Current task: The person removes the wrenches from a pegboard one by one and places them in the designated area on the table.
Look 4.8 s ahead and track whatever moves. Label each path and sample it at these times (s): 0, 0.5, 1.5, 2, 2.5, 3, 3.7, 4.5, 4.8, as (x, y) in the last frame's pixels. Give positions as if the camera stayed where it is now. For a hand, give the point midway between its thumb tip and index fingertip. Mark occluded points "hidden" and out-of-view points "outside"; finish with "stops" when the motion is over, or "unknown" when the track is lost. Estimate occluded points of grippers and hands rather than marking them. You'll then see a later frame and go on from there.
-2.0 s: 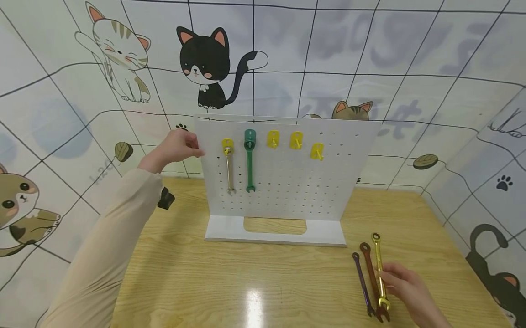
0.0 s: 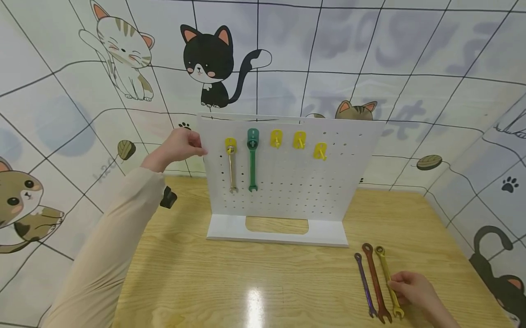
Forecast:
right hand: (393, 284) (396, 286) (363, 248) (339, 235) (317, 222) (296, 212) (272, 193) (260, 172) (257, 168)

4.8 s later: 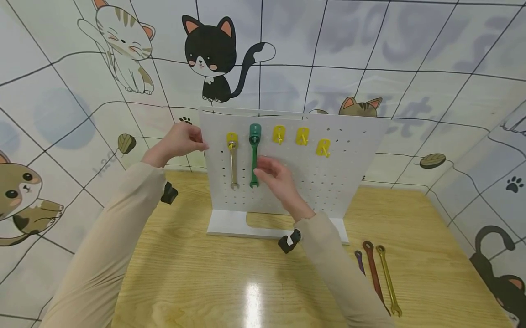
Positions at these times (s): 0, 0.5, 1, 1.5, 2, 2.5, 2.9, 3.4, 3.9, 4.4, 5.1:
green combination wrench: (255, 161) (251, 164) (253, 167) (254, 173) (256, 177) (256, 177) (256, 174) (261, 181) (267, 200) (275, 214) (299, 232)
right hand: (259, 165) (254, 168) (256, 172) (257, 178) (258, 182) (259, 180) (258, 177) (264, 183) (270, 203) (278, 217) (303, 236)

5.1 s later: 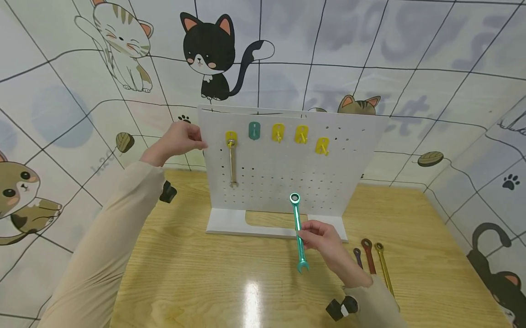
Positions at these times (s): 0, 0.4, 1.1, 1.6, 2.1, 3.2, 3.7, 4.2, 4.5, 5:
green combination wrench: (298, 231) (316, 239) (356, 246) (389, 256) (402, 271) (402, 276) (402, 269) (402, 261) stops
right hand: (302, 234) (319, 240) (365, 251) (399, 262) (409, 272) (404, 275) unknown

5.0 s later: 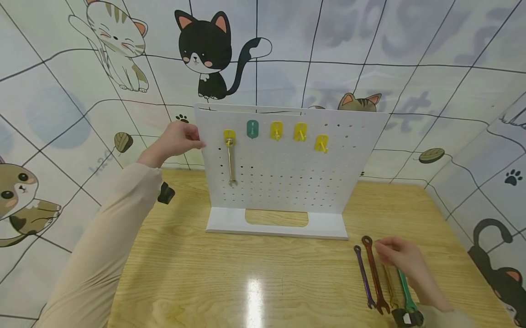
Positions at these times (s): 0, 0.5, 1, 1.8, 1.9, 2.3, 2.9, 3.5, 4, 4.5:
right hand: (379, 245) (360, 238) (341, 227) (317, 216) (314, 214) (298, 206) (269, 195) (247, 174) (235, 156) (230, 156)

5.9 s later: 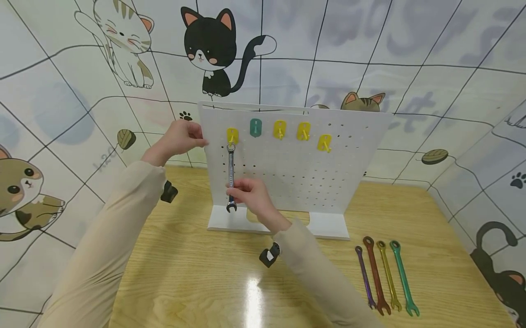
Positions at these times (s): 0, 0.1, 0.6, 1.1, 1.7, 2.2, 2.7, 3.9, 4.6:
silver combination wrench: (231, 178) (231, 178) (232, 179) (232, 170) (245, 191) (255, 211) (270, 222) (334, 242) (378, 255)
right hand: (230, 190) (231, 190) (231, 189) (231, 181) (246, 203) (257, 222) (272, 233) (334, 249) (381, 259)

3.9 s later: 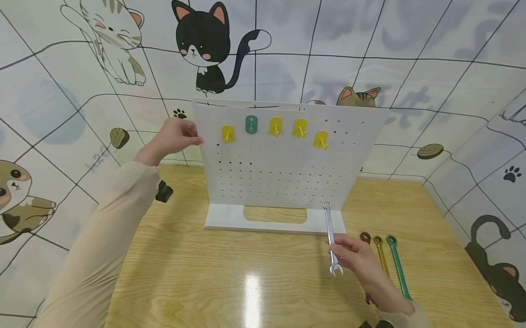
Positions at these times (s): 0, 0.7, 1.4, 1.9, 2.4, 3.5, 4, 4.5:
silver combination wrench: (331, 238) (375, 249) (416, 261) (416, 267) (413, 270) hidden (413, 268) (412, 269)
right hand: (332, 244) (378, 253) (417, 263) (417, 274) (418, 277) unknown

